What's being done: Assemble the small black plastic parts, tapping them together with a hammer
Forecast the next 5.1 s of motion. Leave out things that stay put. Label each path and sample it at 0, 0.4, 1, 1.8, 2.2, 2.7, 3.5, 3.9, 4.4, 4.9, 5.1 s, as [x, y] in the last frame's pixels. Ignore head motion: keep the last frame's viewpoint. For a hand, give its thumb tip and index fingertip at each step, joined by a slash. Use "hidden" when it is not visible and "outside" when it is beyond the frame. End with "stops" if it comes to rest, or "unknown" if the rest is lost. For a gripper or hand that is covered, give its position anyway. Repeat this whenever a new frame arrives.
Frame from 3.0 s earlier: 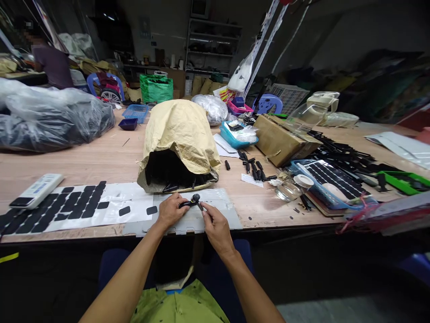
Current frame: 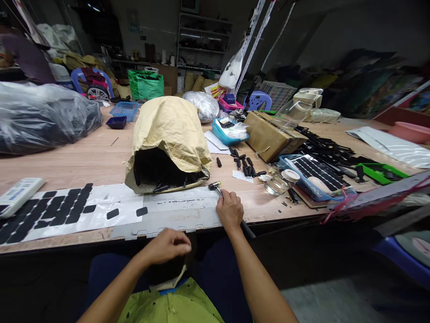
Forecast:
small hammer: [223, 198] [223, 198] [223, 198] [195, 209] [192, 209] [219, 200] stops
black plastic part: hidden [161, 189] [173, 199] [180, 204] [179, 204] [181, 206] hidden hidden hidden hidden hidden
black plastic part: hidden hidden hidden hidden hidden hidden hidden hidden hidden [160, 187] [178, 202]
left hand: [190, 247]/[191, 250] [163, 188]/[162, 187] [177, 201]/[174, 198] [182, 207]/[182, 204] [182, 207]/[182, 206] [181, 208]/[182, 204] [180, 252]/[180, 252] unknown
right hand: [223, 198]/[222, 191] [223, 197]/[222, 191] [222, 198]/[221, 191] [199, 213]/[192, 203] [195, 213]/[188, 203] [218, 201]/[215, 195] [220, 199]/[219, 193] stops

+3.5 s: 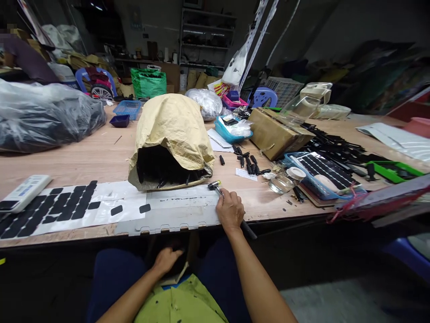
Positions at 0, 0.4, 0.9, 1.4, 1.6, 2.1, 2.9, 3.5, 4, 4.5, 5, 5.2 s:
small hammer: [223, 197] [224, 198] [223, 197] [222, 197] [222, 197] [217, 197] [192, 207] [225, 196] stops
black plastic part: hidden hidden hidden [163, 184] [180, 199] [182, 201] [180, 202] [183, 202] [184, 257] [185, 247] hidden hidden
right hand: [223, 197]/[221, 190] [223, 197]/[221, 190] [223, 197]/[221, 190] [222, 197]/[221, 190] [223, 196]/[221, 190] [218, 198]/[214, 190] [197, 210]/[190, 201] [225, 194]/[224, 188] stops

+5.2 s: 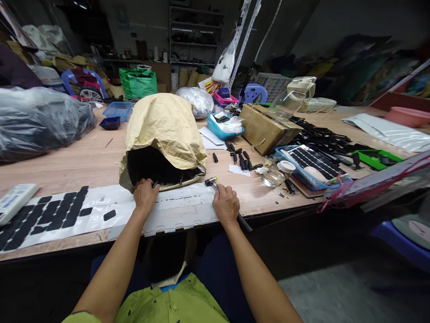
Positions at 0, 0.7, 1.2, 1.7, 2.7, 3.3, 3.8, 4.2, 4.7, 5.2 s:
small hammer: [219, 193] [216, 192] [195, 206] [188, 210] [222, 188] stops
black plastic part: [155, 184] [178, 203] [179, 203] [175, 204] [179, 211] hidden hidden hidden hidden hidden
left hand: [157, 185]/[154, 186] [180, 205]/[179, 201] [180, 207]/[180, 203] [180, 206]/[179, 204] [175, 210]/[179, 221] [177, 227]/[176, 234] [189, 235]/[188, 241] [157, 177]/[153, 181] [174, 202]/[171, 201] [175, 202]/[174, 199]
right hand: [219, 192]/[218, 185] [217, 194]/[214, 187] [198, 209]/[192, 200] [191, 211]/[185, 202] [220, 187]/[219, 182] stops

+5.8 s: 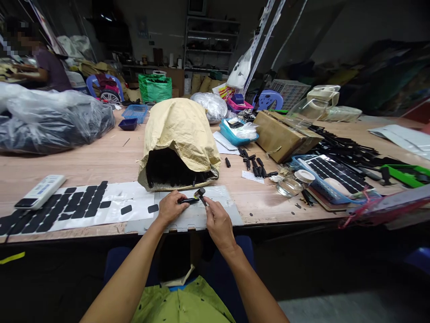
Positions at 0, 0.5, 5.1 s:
small hammer: [206, 205] [198, 205] [241, 208]
tan sack with rolled rim: [178, 272] [178, 272] [186, 261]
left hand: [187, 203]/[187, 200] [187, 203]/[187, 201] [145, 237]/[149, 242]
right hand: [209, 207]/[203, 197] [201, 208]/[195, 197] [227, 223]/[230, 219]

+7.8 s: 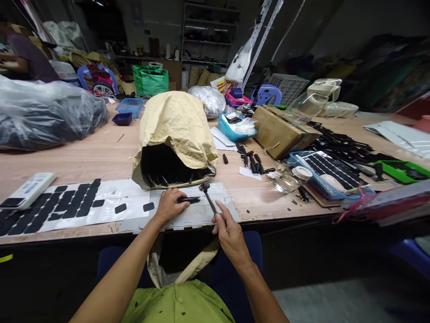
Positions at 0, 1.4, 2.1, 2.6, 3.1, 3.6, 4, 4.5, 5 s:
small hammer: [213, 206] [231, 197] [233, 192] [234, 193] [233, 193] [233, 193] [232, 192] [232, 192] [207, 213]
black plastic part: [188, 199] [189, 199] [187, 202] [196, 255] hidden hidden hidden hidden hidden
black plastic part: hidden hidden hidden hidden hidden hidden [171, 182] [191, 204] [189, 203]
left hand: [187, 202]/[187, 199] [187, 203]/[187, 199] [182, 204]/[184, 200] [193, 257]/[189, 263] [189, 248]/[188, 248] [174, 179]/[168, 182] [175, 184]/[172, 182] [191, 207]/[191, 202] [191, 206]/[191, 203]
right hand: [218, 215]/[215, 201] [234, 203]/[232, 196] [234, 196]/[234, 191] [234, 196]/[234, 191] [234, 196]/[234, 191] [234, 196]/[234, 191] [234, 196]/[234, 191] [232, 193]/[232, 193] [211, 220]/[203, 204]

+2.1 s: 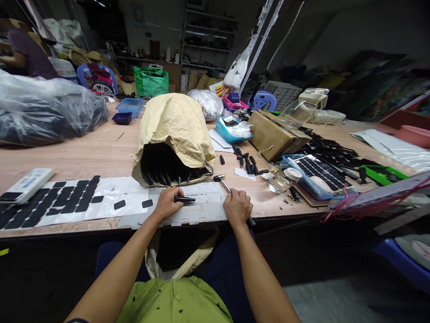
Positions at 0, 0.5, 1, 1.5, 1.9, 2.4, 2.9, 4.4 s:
small hammer: [229, 191] [230, 192] [230, 192] [229, 192] [228, 191] [228, 191] [204, 210] [227, 196]
black plastic part: [185, 199] [193, 252] hidden hidden hidden hidden hidden hidden
black plastic part: hidden hidden hidden hidden [170, 180] [189, 202] [187, 201] [210, 258]
left hand: [180, 201]/[182, 198] [189, 253]/[186, 259] [186, 245]/[185, 245] [173, 177]/[168, 180] [174, 182]/[172, 180] [189, 204]/[189, 200] [189, 204]/[189, 201] [206, 259]/[206, 253]
right hand: [230, 195]/[231, 190] [230, 195]/[231, 190] [230, 195]/[230, 190] [230, 195]/[230, 190] [230, 195]/[230, 190] [228, 192]/[228, 192] [208, 217]/[201, 202] [228, 196]/[227, 191]

